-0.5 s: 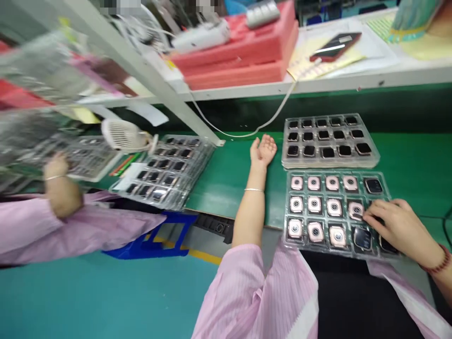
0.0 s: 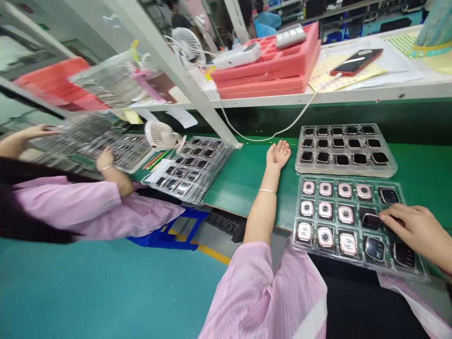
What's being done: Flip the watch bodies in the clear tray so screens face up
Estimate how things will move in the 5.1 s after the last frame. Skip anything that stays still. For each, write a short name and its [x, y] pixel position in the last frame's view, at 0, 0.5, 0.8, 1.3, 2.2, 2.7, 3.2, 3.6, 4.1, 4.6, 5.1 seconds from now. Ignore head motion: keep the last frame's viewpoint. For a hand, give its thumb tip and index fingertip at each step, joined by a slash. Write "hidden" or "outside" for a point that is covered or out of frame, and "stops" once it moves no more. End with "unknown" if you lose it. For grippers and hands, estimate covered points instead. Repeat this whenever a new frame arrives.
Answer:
right hand: [380, 217]/[378, 220] [375, 196]/[372, 200] [375, 191]/[375, 198] [373, 184]/[383, 196] [353, 182]/[353, 188] [349, 184]/[353, 189] [353, 218]/[359, 226] [352, 208]/[361, 219] [355, 234]/[357, 239] [361, 235]/[369, 248] [356, 237]/[361, 243]

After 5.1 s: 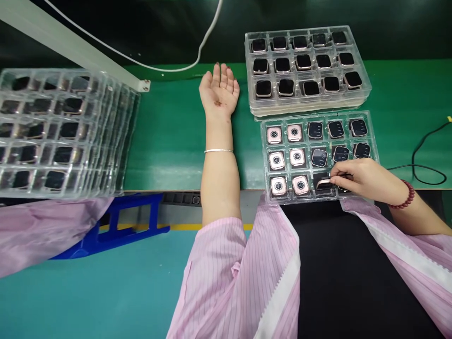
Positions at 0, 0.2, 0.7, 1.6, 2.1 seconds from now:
right hand: [331, 179]/[334, 183] [331, 177]/[334, 182] [329, 185]/[325, 184] [325, 177]/[321, 179] [311, 179]/[311, 183]

